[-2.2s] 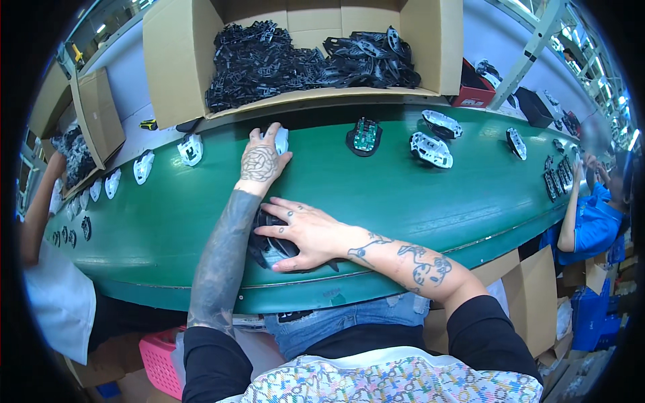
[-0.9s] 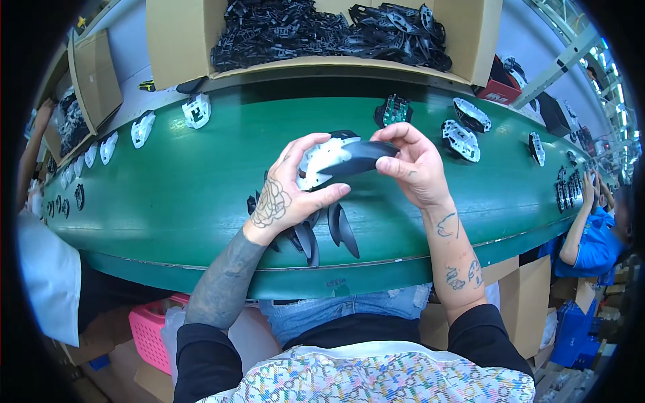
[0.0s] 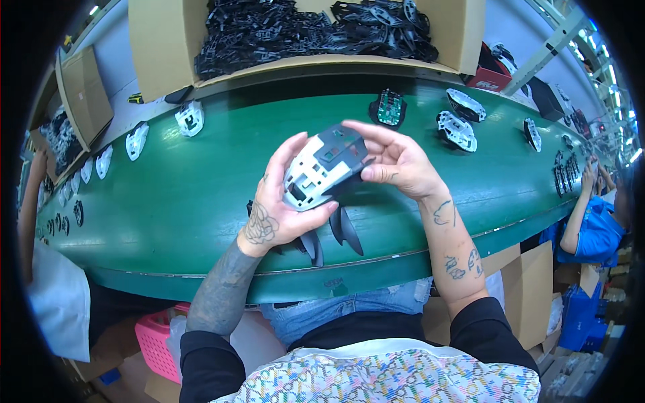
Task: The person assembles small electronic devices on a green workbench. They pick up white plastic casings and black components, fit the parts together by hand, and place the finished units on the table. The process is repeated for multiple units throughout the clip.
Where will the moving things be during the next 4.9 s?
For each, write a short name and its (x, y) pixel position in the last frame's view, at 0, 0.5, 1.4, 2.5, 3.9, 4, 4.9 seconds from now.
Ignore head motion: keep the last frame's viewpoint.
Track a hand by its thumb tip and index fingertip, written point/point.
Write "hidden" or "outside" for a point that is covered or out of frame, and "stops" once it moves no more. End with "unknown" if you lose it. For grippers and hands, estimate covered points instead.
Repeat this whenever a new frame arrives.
white mouse casing: (324, 168) (331, 180) (314, 168) (250, 142) (273, 170) (273, 169) (280, 169)
black curved side panel: (348, 184) (345, 200) (331, 181) hidden hidden hidden hidden
small black button piece: hidden hidden hidden hidden (300, 157) (299, 157) (280, 162)
left hand: (330, 206)/(300, 136) (332, 222)/(318, 158) (323, 205)/(296, 139) (253, 137)/(255, 125) (300, 188)/(272, 142) (299, 188)/(268, 143) (281, 178)/(265, 136)
right hand: (361, 174)/(347, 124) (366, 197)/(343, 135) (346, 182)/(332, 127) (315, 38)/(316, 33) (305, 168)/(304, 153) (303, 168)/(306, 151) (310, 169)/(302, 139)

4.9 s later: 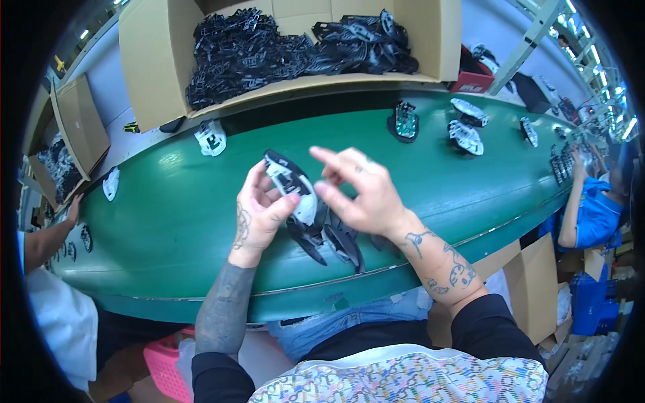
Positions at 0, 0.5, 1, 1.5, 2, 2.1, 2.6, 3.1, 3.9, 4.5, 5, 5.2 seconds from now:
white mouse casing: (292, 187) (275, 176) (277, 173) (309, 190) (306, 187) (311, 183) (304, 182) (302, 197) (291, 183) (288, 177) (382, 120) (387, 130)
black slotted thumb panel: hidden hidden (364, 101) (327, 187) (326, 185) (329, 183) (341, 186) (321, 190) (290, 197) (295, 183) hidden hidden
small black button piece: (292, 181) (292, 168) (293, 155) hidden hidden hidden hidden hidden hidden hidden hidden hidden
left hand: (296, 197)/(274, 156) (282, 171)/(284, 150) (285, 166)/(283, 151) (307, 179)/(306, 167) (322, 204)/(312, 169) (328, 207)/(318, 167) (327, 204)/(313, 160) (335, 226)/(312, 165) (308, 197)/(286, 164) (258, 170)/(286, 163) (278, 165)/(280, 158) (261, 159)/(246, 151)
right hand: (324, 186)/(315, 158) (394, 56)/(401, 49) (396, 118)/(384, 95) (331, 170)/(327, 161) (328, 177)/(335, 152) (330, 173)/(340, 140) (353, 177)/(348, 141) (329, 214)/(335, 142) (319, 195)/(318, 166) (324, 178)/(316, 162) (398, 125)/(401, 135) (405, 138)/(418, 148)

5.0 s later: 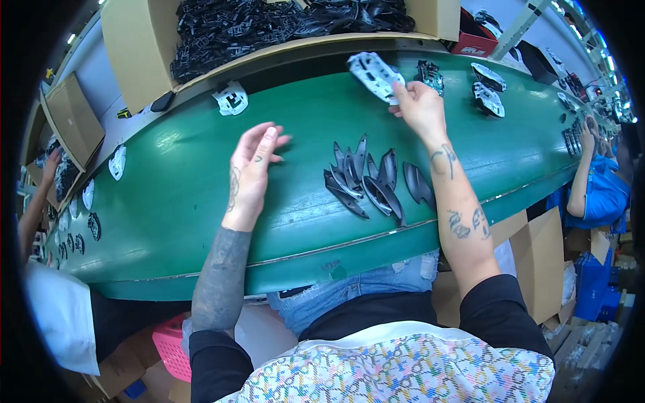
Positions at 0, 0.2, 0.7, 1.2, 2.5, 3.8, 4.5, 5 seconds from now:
white mouse casing: (231, 99) (231, 99) (240, 91) (310, 134) (318, 161) (317, 156) (295, 142) (255, 142)
black curved side panel: (417, 185) (417, 185) (414, 150) (335, 122) (344, 180) (334, 182) (308, 155) hidden
left hand: (269, 131)/(272, 124) (253, 128)/(236, 122) (264, 95)/(227, 88) (315, 168)/(303, 111) (330, 204)/(292, 132) (327, 195)/(295, 134) (301, 185)/(282, 123) (251, 137)/(258, 122)
right hand: (394, 84)/(397, 95) (402, 97)/(416, 108) (414, 148)/(406, 117) (355, 106)/(341, 81) (351, 167)/(332, 109) (340, 175)/(323, 119) (312, 121)/(304, 113) (268, 43)/(271, 37)

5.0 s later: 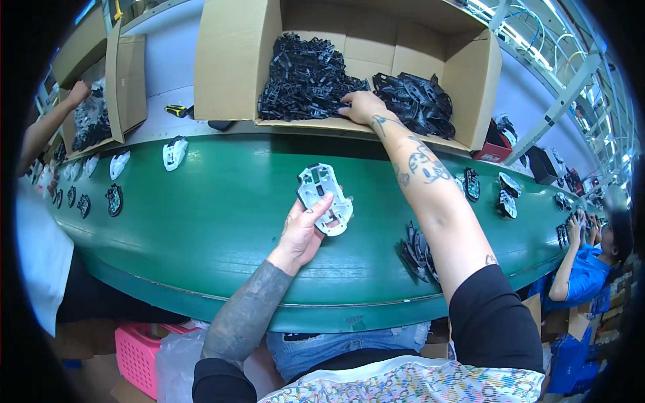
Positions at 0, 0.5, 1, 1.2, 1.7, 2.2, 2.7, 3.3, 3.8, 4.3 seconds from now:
white mouse casing: (324, 199) (318, 199) (320, 201) (322, 204) (324, 197) (322, 199) (323, 203) (322, 198) (328, 214) (332, 211)
black slotted thumb panel: hidden hidden hidden hidden hidden (404, 118) (362, 189) (336, 201) (334, 227) (335, 218)
small black button piece: hidden (350, 115) (340, 192) (343, 193) (326, 191) (319, 191) (319, 196) hidden hidden hidden
left hand: (326, 194)/(329, 182) (325, 194)/(325, 181) (339, 206)/(323, 184) (340, 210)/(328, 187) (329, 206)/(312, 182) (322, 205)/(314, 179) (326, 207)/(314, 185) (333, 220)/(312, 183) (337, 225)/(326, 191) (302, 195)/(327, 194)
right hand: (342, 110)/(344, 105) (353, 112)/(357, 107) (349, 203)/(347, 195) (351, 207)/(347, 196) (345, 224)/(341, 202) (411, 117)/(410, 112) (370, 211)/(370, 199) (361, 226)/(360, 217) (357, 229)/(346, 209) (359, 221)/(348, 209)

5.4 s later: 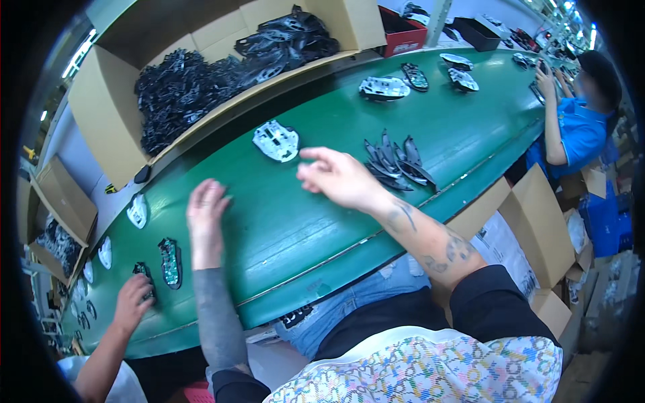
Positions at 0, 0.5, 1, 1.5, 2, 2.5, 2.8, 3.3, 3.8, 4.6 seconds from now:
white mouse casing: (137, 211) (137, 211) (142, 198) (178, 180) (245, 184) (264, 195) (260, 195) (264, 196) (272, 203) (263, 196)
pile of black curved panels: (399, 162) (372, 171) (257, 235) (295, 232) stops
black curved side panel: hidden hidden hidden (285, 201) (283, 179) (283, 199) (280, 196) (284, 205) (289, 218) (279, 210)
left hand: (212, 184)/(212, 179) (158, 193)/(138, 194) (149, 198)/(129, 199) (157, 192)/(175, 172) (241, 193)/(237, 165) (299, 234)/(259, 173) (296, 231)/(259, 174) (281, 231)/(243, 178) (283, 244)/(252, 185) (279, 231)/(242, 184)
right hand: (302, 171)/(302, 159) (374, 205)/(367, 160) (275, 264)/(246, 230) (289, 203)/(288, 202) (292, 175)/(272, 168) (295, 198)/(283, 176) (286, 194)/(276, 172) (288, 195)/(268, 153) (299, 208)/(270, 164) (273, 200)/(264, 165)

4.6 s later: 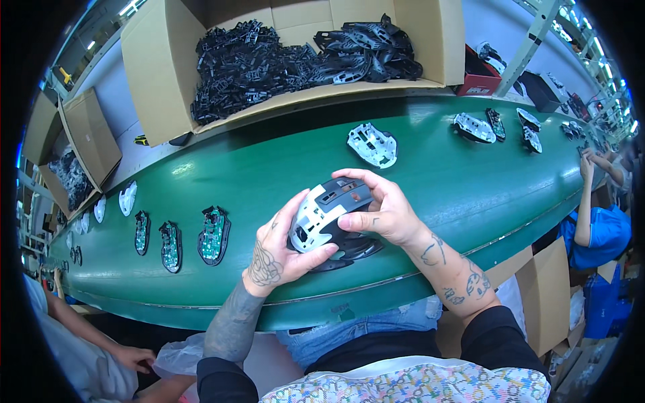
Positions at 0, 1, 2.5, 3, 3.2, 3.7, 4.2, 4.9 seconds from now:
white mouse casing: (329, 214) (258, 195) (255, 208) (259, 211) (259, 204) (260, 198) (258, 194) (253, 202)
black curved side panel: hidden hidden hidden hidden hidden (346, 231) (340, 203) (299, 207)
small black button piece: hidden hidden (268, 190) (270, 199) (267, 197) (260, 192) (257, 187) (261, 202)
left hand: (332, 251)/(306, 190) (233, 189)/(268, 168) (263, 209)/(247, 183) (271, 213)/(250, 184) (275, 215)/(249, 180) (265, 208)/(251, 180) (255, 199)/(247, 179) (273, 213)/(237, 188)
right hand: (341, 224)/(335, 178) outside (284, 213)/(275, 196) (287, 232)/(274, 208) (288, 231)/(282, 211) (357, 227)/(357, 208) (337, 200)/(340, 191) (301, 201)/(300, 186)

